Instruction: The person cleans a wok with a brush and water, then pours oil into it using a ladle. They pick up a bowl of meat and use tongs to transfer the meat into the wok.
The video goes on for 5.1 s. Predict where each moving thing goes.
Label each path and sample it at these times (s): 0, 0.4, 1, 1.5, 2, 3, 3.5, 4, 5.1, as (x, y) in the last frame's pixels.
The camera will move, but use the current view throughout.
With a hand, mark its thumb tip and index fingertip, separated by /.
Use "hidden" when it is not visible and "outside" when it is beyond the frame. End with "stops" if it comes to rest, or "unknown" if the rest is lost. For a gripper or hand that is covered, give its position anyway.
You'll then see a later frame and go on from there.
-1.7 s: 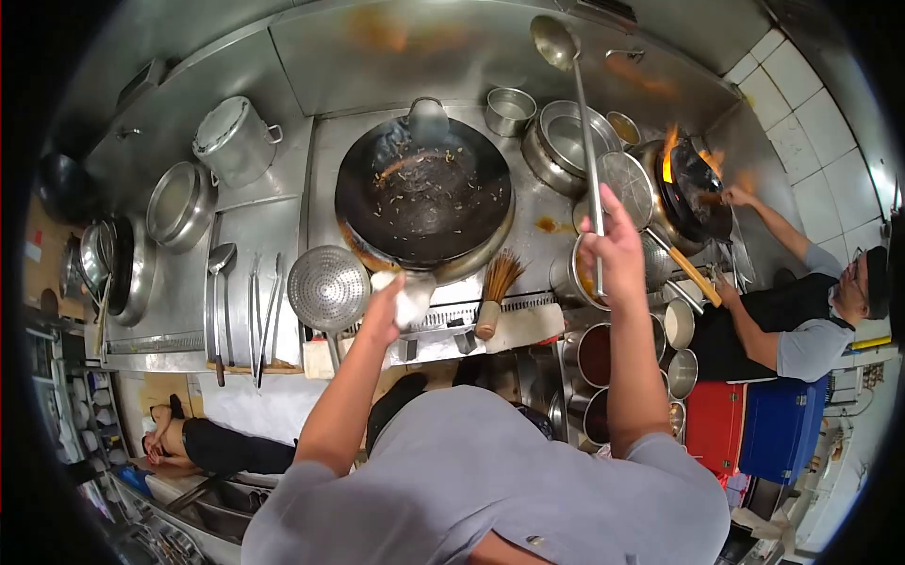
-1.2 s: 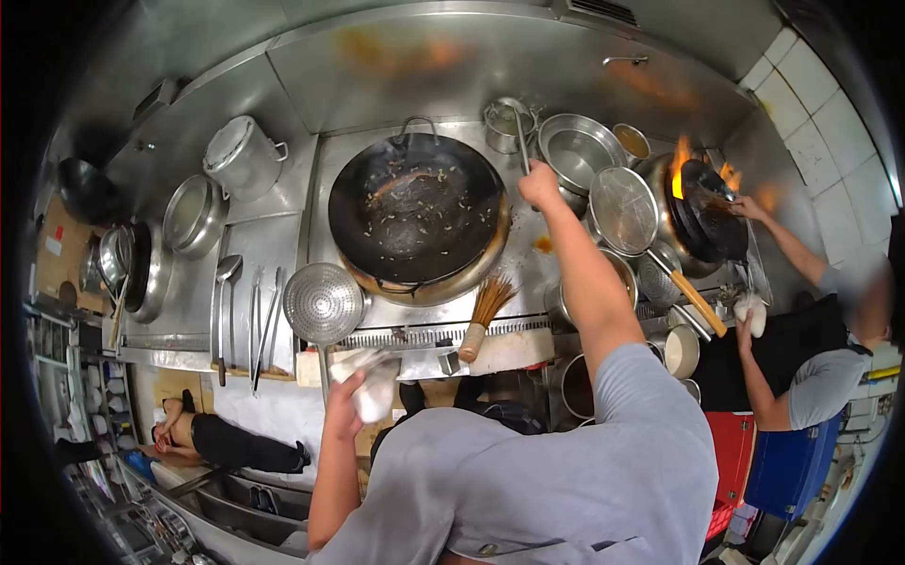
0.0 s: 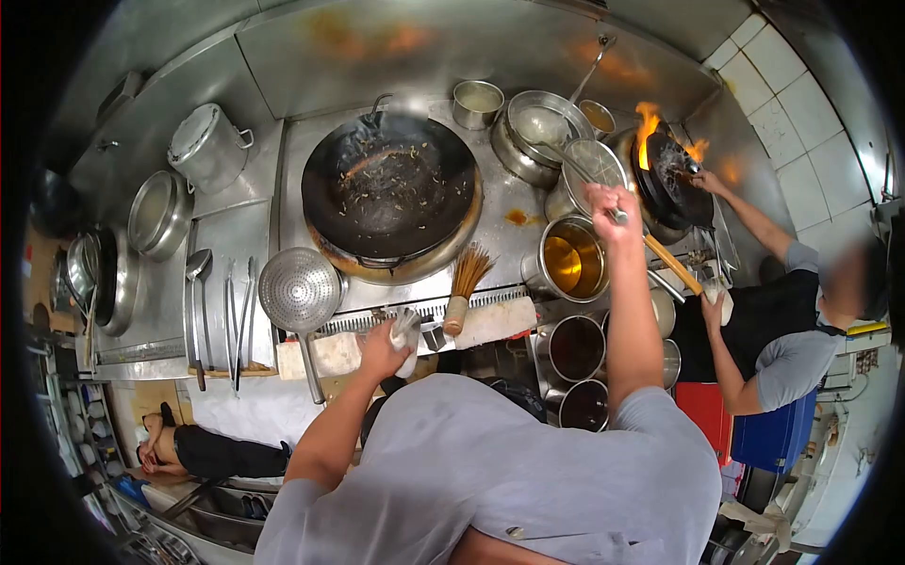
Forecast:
black wok: (389, 186) (389, 186) (380, 191) (369, 195) (372, 197) (388, 190) stops
long steel ladle: (568, 161) (523, 200) (415, 187) (546, 143) (554, 153) (434, 170) (552, 141) (547, 162) (552, 144)
perforated steel skimmer: (300, 292) (300, 292) (300, 292) (300, 292) (300, 292) (284, 288) (234, 228) (361, 161) (269, 256)
left hand: (412, 351)/(394, 320) (391, 289)/(375, 255) (391, 305)/(379, 262) (351, 345)/(328, 314) (386, 312)/(377, 266) (301, 378)/(302, 367) (265, 370)/(259, 349) (343, 236)/(342, 238) (288, 366)/(284, 356)
right hand: (604, 186)/(602, 185) (624, 285)/(594, 258) (448, 283)/(448, 245) (546, 157)/(546, 161) (616, 186)/(587, 178) (455, 269)/(462, 230) (558, 142)/(558, 144) (603, 203)/(589, 197) (560, 149)/(563, 150)

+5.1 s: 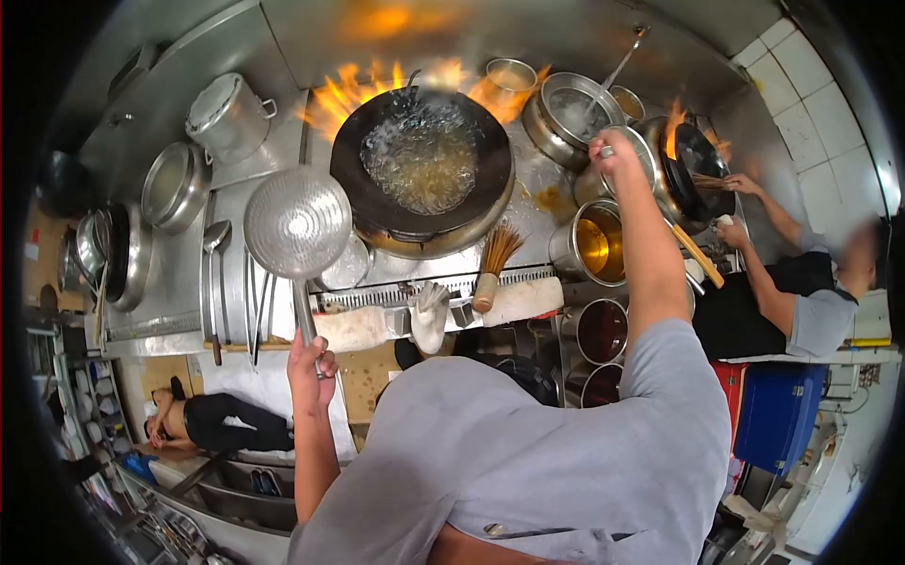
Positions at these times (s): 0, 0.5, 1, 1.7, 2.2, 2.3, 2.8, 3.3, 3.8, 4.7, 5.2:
long steel ladle: (590, 127) (601, 153) (591, 113) (586, 48) (596, 132) (596, 138) (575, 187) (410, 260) (393, 231) (401, 232) (397, 238)
perforated steel skimmer: (297, 226) (334, 276) stops
bamboo wok brush: (493, 267) (493, 267) (493, 267) (493, 267) (493, 267) (493, 267) (493, 267) (493, 267) (496, 263) (430, 149) (413, 158)
left hand: (318, 340)/(313, 330) (333, 352)/(334, 352) (334, 355)/(313, 340) (332, 370)/(313, 352) (402, 330)/(389, 305) (428, 307)/(415, 274) (438, 277)/(420, 237) (392, 277)/(433, 285) (400, 269)/(394, 253) (380, 259)/(399, 255) (370, 264)/(392, 261)
right hand: (597, 132)/(600, 134) (641, 193)/(636, 192) (589, 154)/(589, 141) (615, 80)/(619, 79) (612, 129)/(615, 131) (624, 145)/(626, 146) (652, 274)/(617, 247) (470, 335)/(454, 333) (477, 277)/(499, 259) (459, 160)/(443, 151) (447, 169)/(440, 160)

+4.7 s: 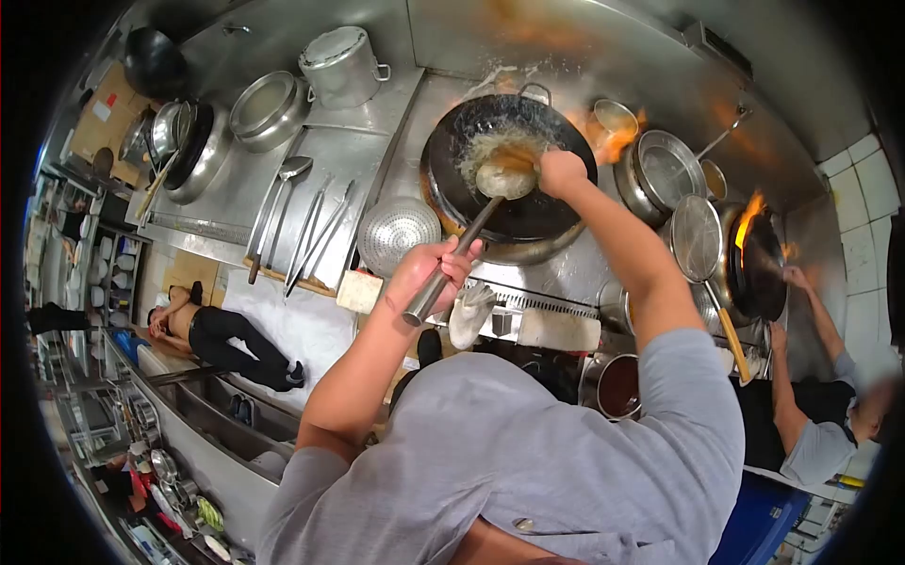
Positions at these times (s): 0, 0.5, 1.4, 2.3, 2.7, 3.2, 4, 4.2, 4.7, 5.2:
long steel ladle: (479, 222) (473, 226) (400, 202) (372, 237) stops
bamboo wok brush: (526, 160) (509, 162) (560, 139) (518, 194) (455, 166) (444, 157) (499, 124) (444, 155) (506, 116) (524, 181)
left hand: (453, 237)/(471, 240) (443, 238)/(464, 243) (338, 301)/(334, 286) (360, 321)/(350, 318) (342, 301)/(334, 300) (349, 258)/(341, 265) (356, 248)/(341, 244) (384, 267)/(373, 258) (403, 288)/(396, 270) (447, 280)/(443, 260)
right hand: (550, 178)/(537, 165) (536, 183)/(532, 173) (593, 162)/(587, 153) (532, 184)/(526, 173) (459, 196)/(464, 181) (445, 184)/(453, 172) (475, 147)/(488, 140) (445, 179)/(452, 173) (478, 133)/(494, 132) (519, 177)/(521, 168)

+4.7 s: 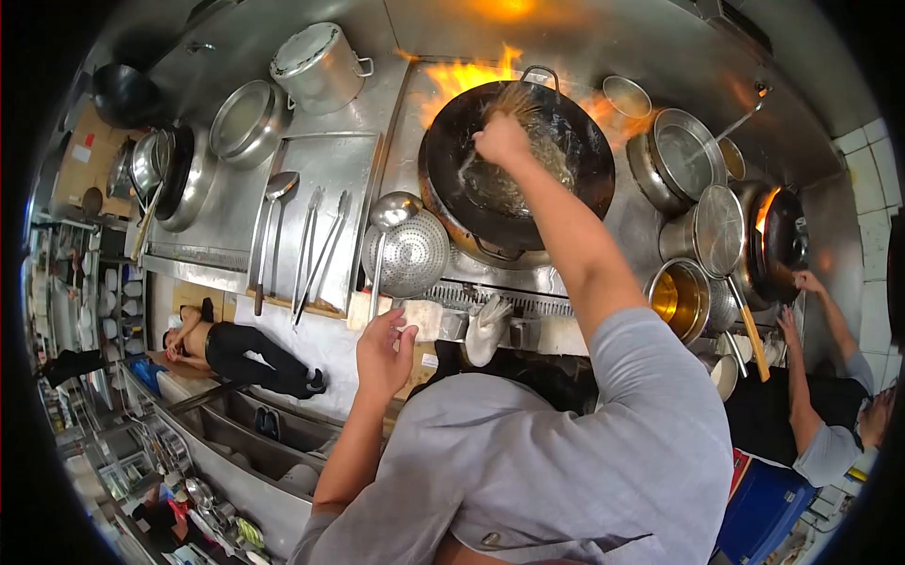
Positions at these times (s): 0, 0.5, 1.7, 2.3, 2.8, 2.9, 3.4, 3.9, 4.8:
black wok: (518, 165) (518, 165) (513, 165) (518, 171) (524, 176) (524, 175) (511, 190) (518, 185) (501, 188)
bamboo wok brush: (508, 110) (535, 189) (510, 163) (473, 197) (656, 206) (646, 248) (624, 312) (644, 263) (714, 161)
left hand: (413, 330)/(403, 311) (459, 322)/(453, 300) (521, 261)/(514, 260) (497, 266)/(480, 239) (476, 235)/(489, 233) (474, 236)/(481, 234) (427, 227)/(430, 236) (424, 202)/(431, 220) (419, 226)/(428, 235)
right hand: (478, 134)/(496, 130) (530, 187)/(531, 174) (519, 189)/(524, 179) (486, 226)/(488, 202) (655, 239)/(669, 223) (633, 291)/(652, 274) (626, 337)/(629, 325) (650, 295)/(649, 274) (703, 188)/(721, 178)

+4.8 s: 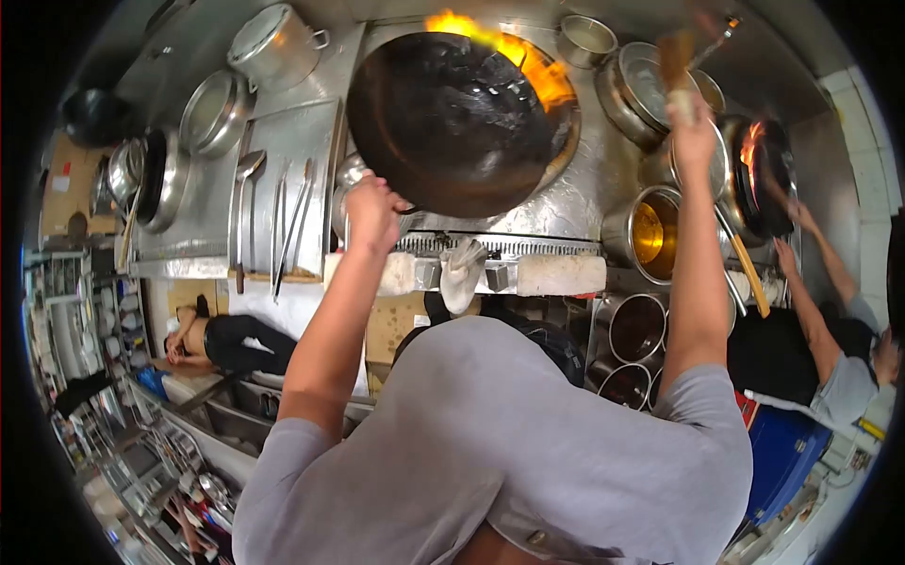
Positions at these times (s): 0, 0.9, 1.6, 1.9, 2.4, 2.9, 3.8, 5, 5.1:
black wok: (452, 124) (477, 110) stops
bamboo wok brush: (679, 78) (624, 26) (477, 171) (486, 174) (638, 24) (486, 144) (601, 75) (423, 146) (505, 165)
left hand: (371, 171)/(380, 178) (451, 245)/(447, 228) (443, 264)/(448, 252) (466, 215)/(463, 190) (483, 206)/(482, 187) (481, 201)/(483, 190) (418, 267)/(418, 245) (463, 258)/(466, 239) (474, 241)/(477, 220)
right hand: (670, 104)/(690, 96) (597, 56)/(628, 41) (485, 208)/(487, 188) (491, 218)/(498, 189) (607, 62)/(633, 44) (501, 154)/(499, 153) (594, 111)/(599, 91) (442, 182)/(445, 162) (517, 189)/(518, 175)

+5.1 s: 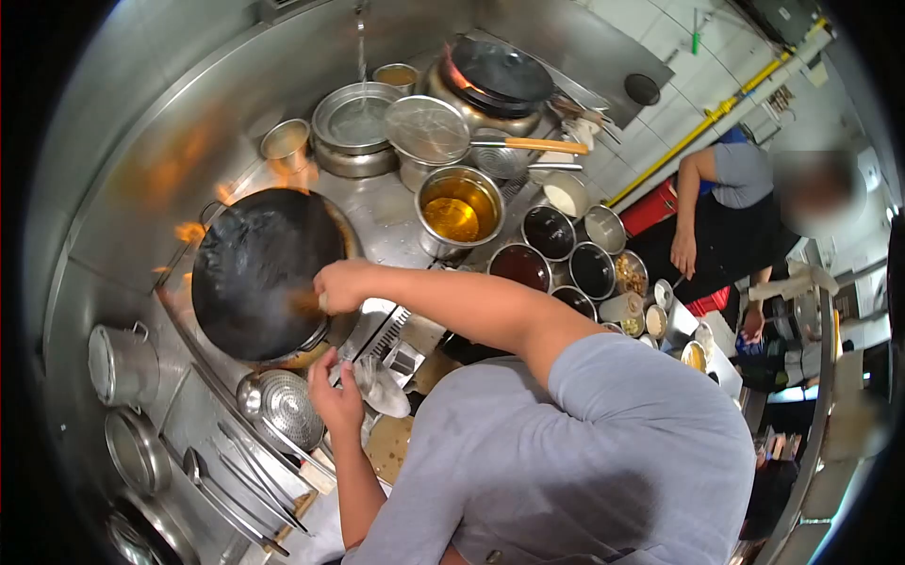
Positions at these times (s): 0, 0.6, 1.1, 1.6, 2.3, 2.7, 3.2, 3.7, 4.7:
bamboo wok brush: (310, 301) (290, 301) (276, 168) (280, 186) (283, 236) (266, 303) (268, 147) (276, 308) (280, 314)
left hand: (345, 367)/(333, 353) (326, 336)/(322, 330) (327, 332)/(325, 330) stops
right hand: (332, 306)/(325, 296) (328, 307)/(305, 288) (290, 209)/(283, 183) (292, 215)/(282, 196) (302, 235)/(293, 231) (295, 308)/(277, 296) (283, 200)/(282, 169) (294, 296)/(286, 293) (307, 322)/(303, 317)

